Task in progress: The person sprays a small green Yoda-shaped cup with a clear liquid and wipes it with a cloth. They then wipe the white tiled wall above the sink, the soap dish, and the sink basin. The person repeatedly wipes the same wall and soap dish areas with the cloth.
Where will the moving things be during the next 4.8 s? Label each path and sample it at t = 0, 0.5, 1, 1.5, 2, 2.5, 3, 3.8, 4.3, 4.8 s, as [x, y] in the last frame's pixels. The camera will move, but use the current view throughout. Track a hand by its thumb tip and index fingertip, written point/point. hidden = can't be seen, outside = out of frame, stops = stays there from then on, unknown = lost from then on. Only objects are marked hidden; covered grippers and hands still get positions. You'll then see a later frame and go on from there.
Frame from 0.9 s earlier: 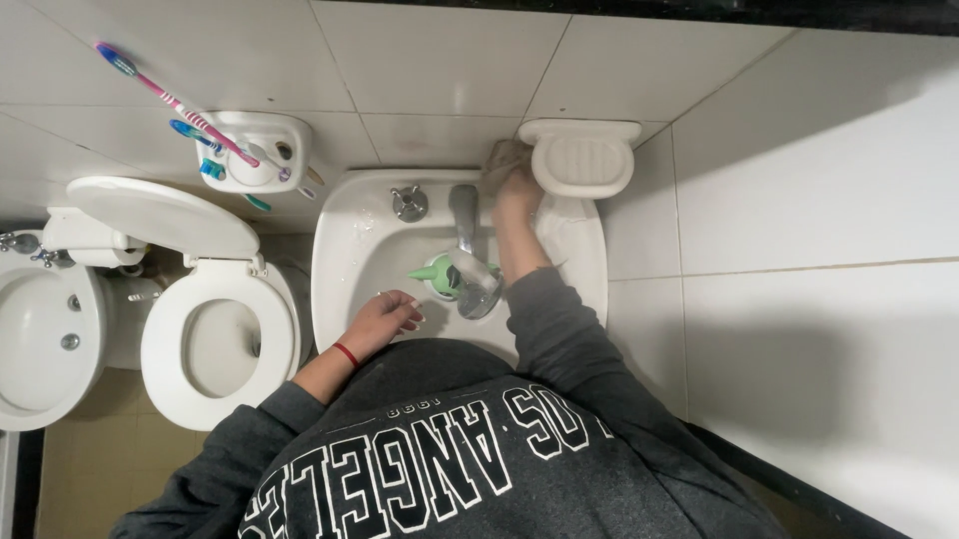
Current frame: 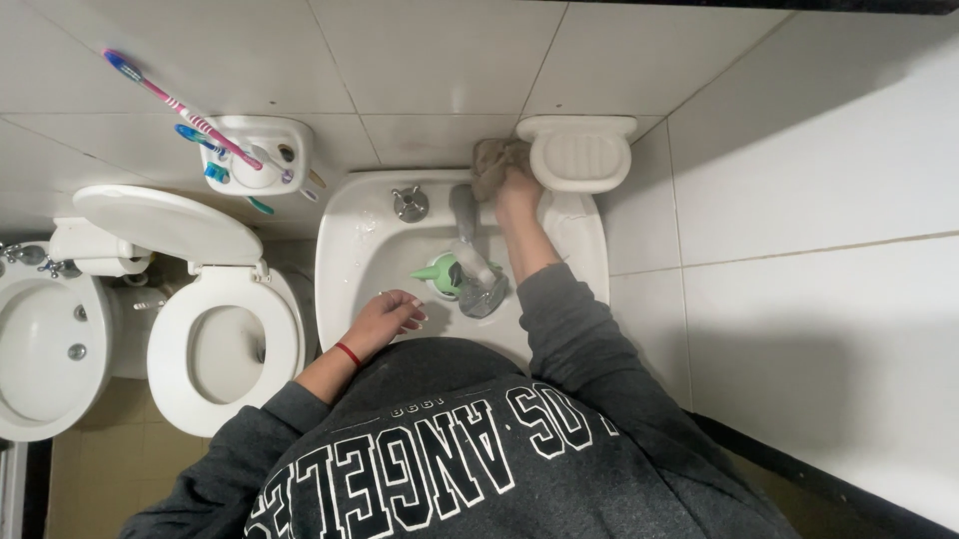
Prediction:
gray-brown cloth: [496, 165] [514, 230] [528, 227] [613, 160] [603, 181] [623, 195] [581, 190] [534, 303] [535, 320] [504, 303]
green Yoda-shaped dispenser: [444, 274] [444, 274] [444, 274] [444, 274] [444, 274] [444, 274] [444, 274] [444, 274] [471, 267] [462, 258]
clear pump bottle: [479, 287] [479, 287] [479, 287] [479, 287] [479, 287] [479, 287] [479, 287] [479, 287] [479, 287] [484, 259]
left hand: [422, 302]/[422, 308] [426, 303]/[427, 308] [428, 306]/[431, 310] [432, 303]/[435, 313] [443, 305]/[444, 310] [435, 299]/[439, 303] [430, 301]/[434, 303] [430, 283]/[427, 263] [471, 280]/[473, 247] [465, 269]/[464, 248]
right hand: [502, 183]/[505, 174] [544, 208]/[528, 194] [553, 202]/[533, 187] [602, 177]/[596, 140] [575, 189]/[570, 179] [631, 179]/[620, 160] [571, 199]/[572, 173] [574, 241]/[572, 225] [510, 284]/[527, 253] [477, 259]/[489, 242]

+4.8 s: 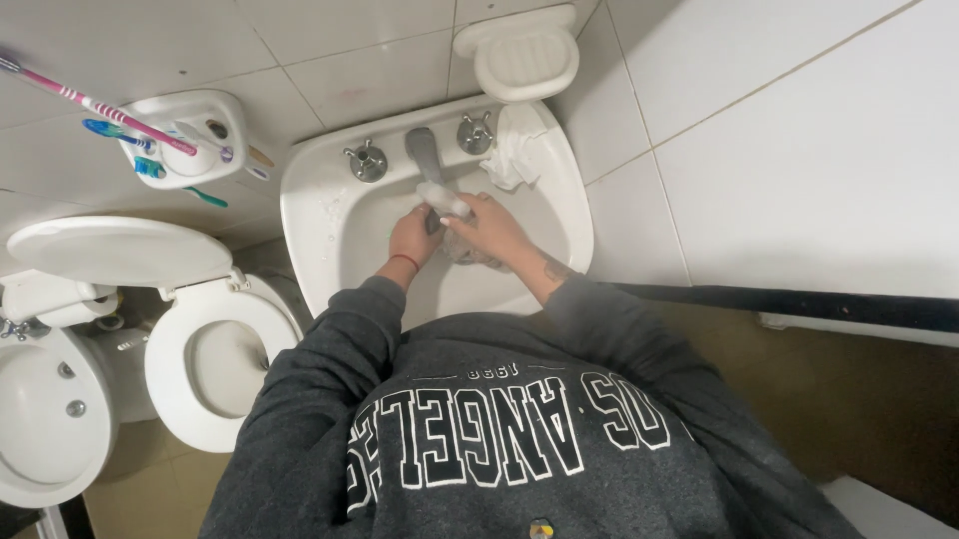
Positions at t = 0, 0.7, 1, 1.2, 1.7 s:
green Yoda-shaped dispenser: [432, 222] [388, 217] [372, 191] [375, 160] [543, 65]
clear pump bottle: [453, 217] [458, 227] [453, 231] [462, 234] [469, 249]
left hand: [440, 232]/[433, 209] [396, 200]/[378, 181] [393, 184]/[372, 157] [380, 134]/[357, 111] outside
right hand: [446, 219]/[455, 197] [460, 217]/[466, 206] [461, 223]/[469, 205] [464, 224]/[466, 205] [459, 235]/[454, 213]

